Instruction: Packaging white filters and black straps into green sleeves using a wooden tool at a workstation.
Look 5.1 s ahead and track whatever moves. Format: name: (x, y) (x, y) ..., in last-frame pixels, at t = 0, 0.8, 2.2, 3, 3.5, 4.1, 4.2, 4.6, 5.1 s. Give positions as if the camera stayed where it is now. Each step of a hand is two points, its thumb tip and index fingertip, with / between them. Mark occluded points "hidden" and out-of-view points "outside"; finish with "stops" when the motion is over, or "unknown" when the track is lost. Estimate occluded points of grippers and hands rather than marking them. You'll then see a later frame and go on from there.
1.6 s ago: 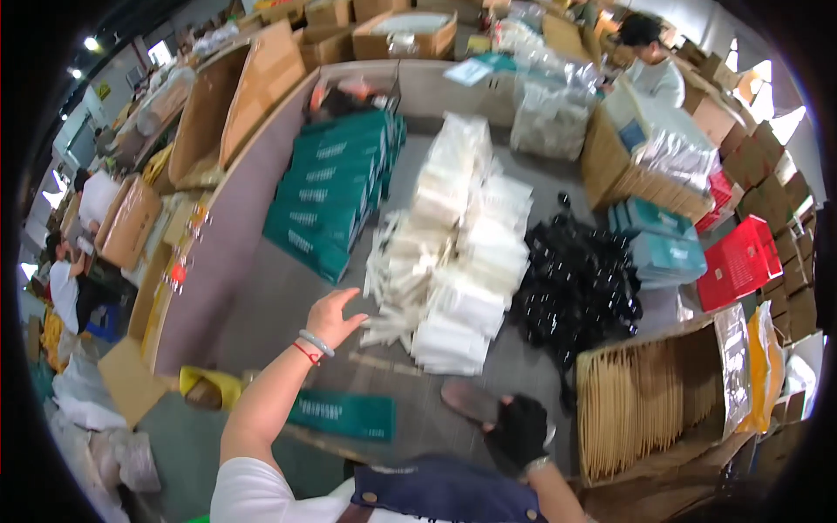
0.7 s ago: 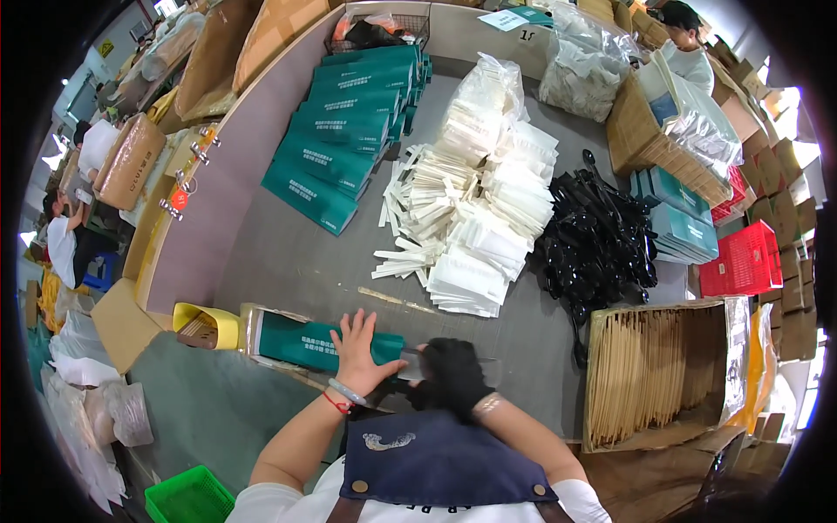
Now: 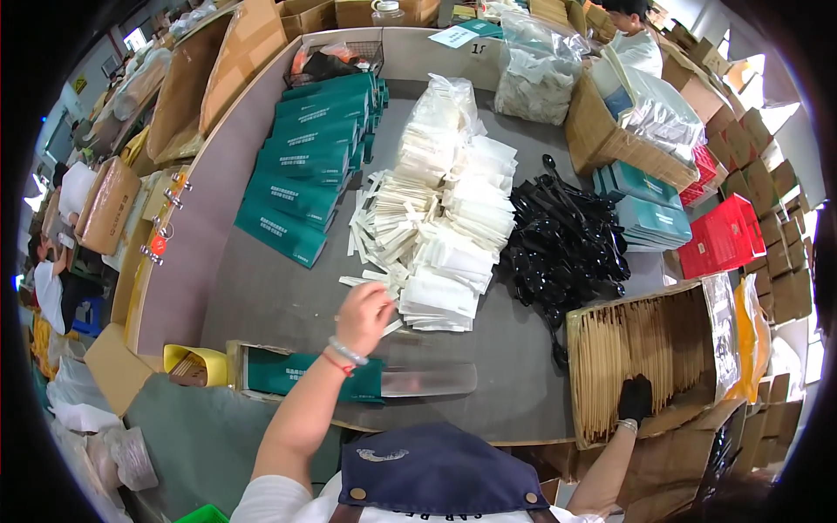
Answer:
metal scoop guide: (418, 380) (418, 380) (418, 380) (418, 380) (438, 376) (435, 385) (427, 387) (421, 381) (421, 381)
green paper sleeve: (320, 377) (320, 377) (320, 377) (321, 383) (312, 364) (263, 287) stops
pair of wooden chopsticks: hidden (568, 268) (475, 374) (437, 391) hidden hidden hidden hidden hidden
black plastic spoon: hidden hidden (447, 375) (423, 378) hidden hidden hidden hidden hidden
white folded napkin: hidden (442, 357) (423, 384) hidden hidden hidden hidden hidden hidden
left hand: (387, 306)/(386, 303) (421, 368)/(420, 365) (394, 415)/(404, 394) (410, 407)/(413, 371) (382, 376)/(398, 368) (386, 382)/(349, 340) (387, 383)/(352, 339) (373, 338)/(370, 335) (416, 304)/(414, 289)
right hand: (626, 379)/(631, 380) (570, 316)/(583, 308) (488, 393)/(490, 365) (451, 396)/(456, 387) (453, 394)/(462, 360) (453, 403)/(465, 367) (437, 407)/(447, 372) (561, 357)/(574, 347) (630, 382)/(634, 379)

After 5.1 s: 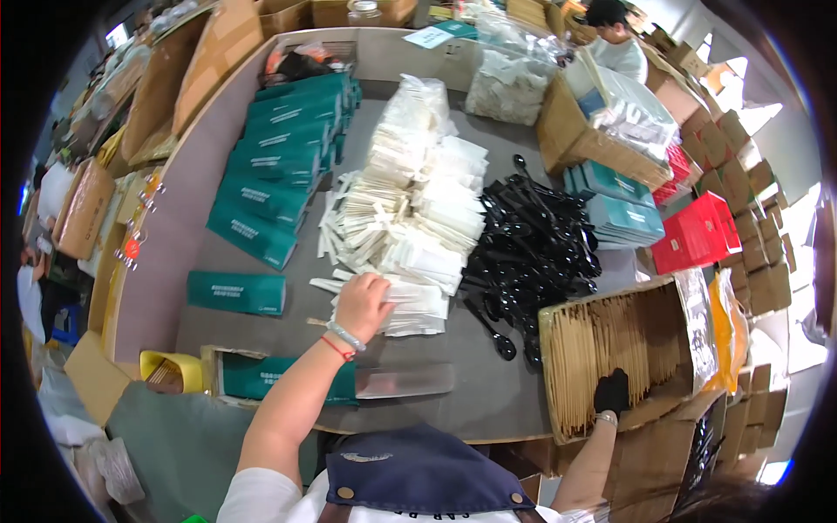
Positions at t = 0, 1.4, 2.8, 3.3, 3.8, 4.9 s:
metal scoop guide: (396, 380) (396, 380) (429, 367) (404, 384) (421, 383) (421, 383)
green paper sleeve: (281, 379) (281, 379) (244, 306) (233, 306) stops
white folded napkin: (405, 293) (390, 386) hidden hidden hidden hidden
white wrapped toothpick: hidden hidden hidden hidden (349, 327) (337, 315)
left hand: (389, 305)/(387, 290) (371, 409)/(376, 381) (319, 353)/(326, 328) (367, 383)/(332, 338) (333, 316)/(331, 314) (318, 332)/(325, 321)
right hand: (607, 379)/(611, 376) (467, 367)/(464, 357) (448, 392)/(459, 358) (407, 402)/(416, 369) (591, 341)/(613, 329) (612, 382)/(616, 380)

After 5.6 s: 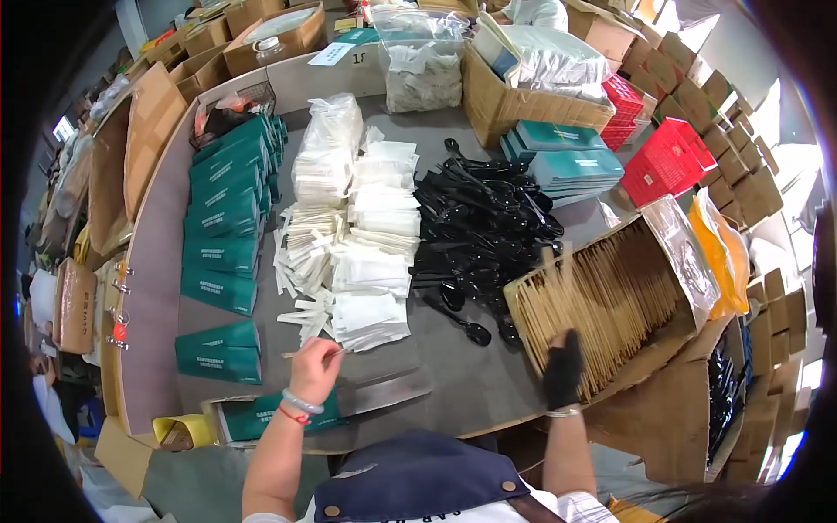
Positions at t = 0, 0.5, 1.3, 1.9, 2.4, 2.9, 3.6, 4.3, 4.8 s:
metal scoop guide: (379, 394) (379, 394) (379, 394) (379, 394) (357, 395) (364, 383) (328, 406) (369, 400) (369, 400)
green paper sleeve: (272, 416) (272, 416) (272, 416) (272, 418) (268, 415) (200, 369) (193, 372) stops
pair of wooden chopsticks: (558, 290) (454, 307) (386, 369) (376, 403) hidden hidden hidden hidden hidden
black plastic spoon: (462, 323) (431, 350) (380, 392) hidden hidden hidden hidden hidden hidden
white folded napkin: hidden (353, 311) (378, 398) hidden hidden hidden hidden hidden hidden
white folded napkin: hidden hidden hidden hidden hidden hidden hidden (366, 311) (372, 344)
left hand: (335, 357)/(331, 353) (345, 329)/(341, 312) (362, 436)/(363, 412) (364, 425)/(352, 386) (365, 409)/(373, 384) (308, 389)/(294, 362) (333, 372)/(311, 353) (354, 318)/(353, 304) (364, 360)/(356, 345)
right hand: (550, 336)/(553, 331) (462, 347)/(477, 334) (419, 393)/(415, 370) (393, 404)/(385, 397) (394, 407)/(391, 374) (428, 396)/(429, 362) (382, 405)/(377, 368) (593, 332)/(599, 332) (583, 328)/(581, 327)

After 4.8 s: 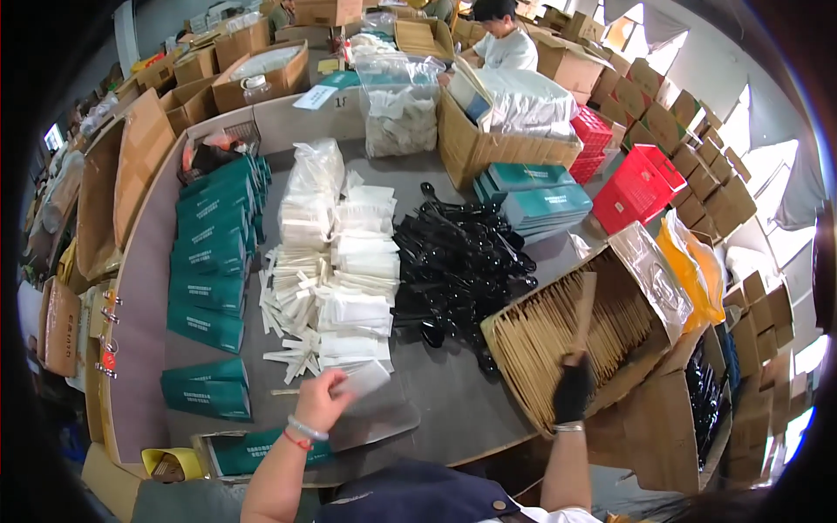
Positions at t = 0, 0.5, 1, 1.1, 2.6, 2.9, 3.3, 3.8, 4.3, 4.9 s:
metal scoop guide: (369, 428) (369, 428) (369, 428) (369, 428) (369, 428) (363, 424) (371, 420) (344, 435) (370, 432) (370, 432)
green paper sleeve: (267, 450) (267, 450) (267, 450) (267, 450) (285, 446) (270, 443) (200, 390) stops
pair of wooden chopsticks: (585, 314) (433, 304) (418, 347) (400, 385) hidden hidden hidden hidden hidden hidden
black plastic spoon: hidden hidden (407, 356) (389, 390) hidden hidden hidden hidden hidden hidden
white folded napkin: (361, 382) (371, 429) (370, 429) (372, 427) hidden hidden hidden hidden hidden hidden
left hand: (354, 397)/(346, 383) (356, 438)/(353, 436) (355, 457)/(356, 443) (354, 457)/(356, 442) (366, 443)/(359, 411) (340, 445)/(351, 430) (333, 436)/(296, 408) (341, 440)/(300, 410) (301, 381)/(301, 383) (307, 388)/(301, 387)
right hand: (564, 358)/(562, 358) (441, 335)/(455, 330) (436, 376)/(440, 353) (427, 398)/(427, 375) (372, 441)/(371, 424) (405, 434)/(398, 403) (410, 432)/(407, 399) (363, 452)/(357, 419) (546, 359)/(559, 350) (584, 354)/(586, 353)

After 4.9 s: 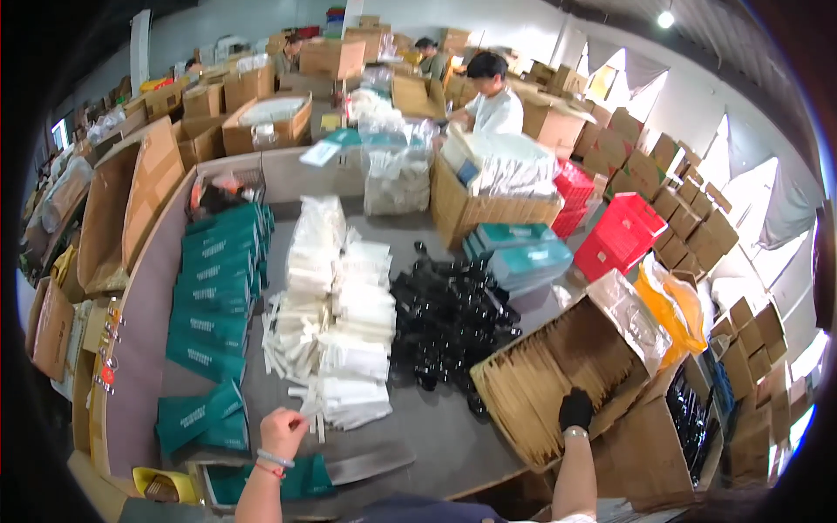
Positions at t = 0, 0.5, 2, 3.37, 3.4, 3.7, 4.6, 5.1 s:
metal scoop guide: (365, 465) (365, 465) (365, 465) (365, 465) (365, 465) (365, 465) (389, 448) (387, 459)
green paper sleeve: (281, 479) (281, 479) (281, 479) (269, 482) (271, 482) (281, 481) (196, 409) (196, 409)
pair of wooden chopsticks: hidden (454, 372) (403, 404) (363, 471) (361, 472) (379, 467) hidden hidden
left hand: (305, 424)/(299, 423) (332, 408)/(328, 405) (347, 474)/(343, 474) (343, 491)/(328, 458) (347, 491)/(333, 460) (358, 486)/(352, 455) (312, 468)/(302, 448) (330, 476)/(293, 450)
right hand: (569, 393)/(571, 392) (462, 404)/(470, 399) (430, 423)/(435, 420) (400, 465)/(391, 457) (388, 467)/(381, 461) (387, 467)/(388, 458) (402, 459)/(408, 432) (396, 472)/(395, 441)

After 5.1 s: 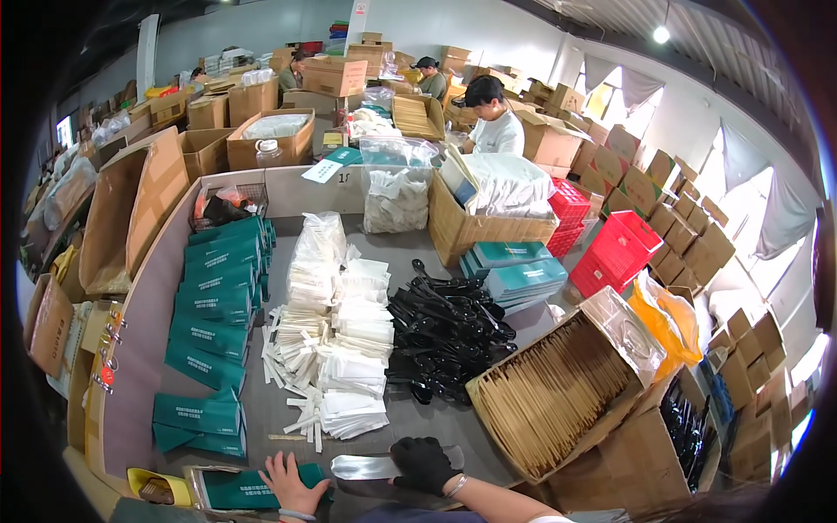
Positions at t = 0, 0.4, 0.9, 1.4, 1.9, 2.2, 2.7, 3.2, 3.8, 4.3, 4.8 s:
metal scoop guide: (385, 467) (379, 466) (375, 474) (352, 469) (360, 473) stops
pair of wooden chopsticks: hidden hidden hidden hidden hidden hidden (550, 391) (433, 318) (400, 315) (395, 446) (360, 465)
black plastic spoon: hidden hidden hidden hidden hidden hidden hidden hidden hidden (385, 458) (366, 472)
white folded napkin: hidden hidden hidden hidden hidden hidden (346, 401) (356, 418) (364, 478) (363, 477) (356, 482)
left hand: (327, 485)/(291, 458) (328, 484)/(290, 460) (330, 485)/(292, 462) (322, 455)/(302, 431) (308, 437)/(302, 434) (345, 414)/(338, 410) (339, 417)/(331, 397) (354, 433)/(341, 421) (351, 487)/(348, 481) (352, 499)/(352, 488) (340, 505)/(340, 489)
right hand: (393, 481)/(393, 452) (389, 481)/(386, 452) (384, 488)/(379, 457) (376, 464)/(378, 440) (558, 411)/(569, 405) (556, 413)/(561, 416) (521, 416)/(513, 415) (443, 355)/(452, 344) (423, 340)/(435, 321) (417, 462)/(424, 443) (392, 475)/(392, 456)

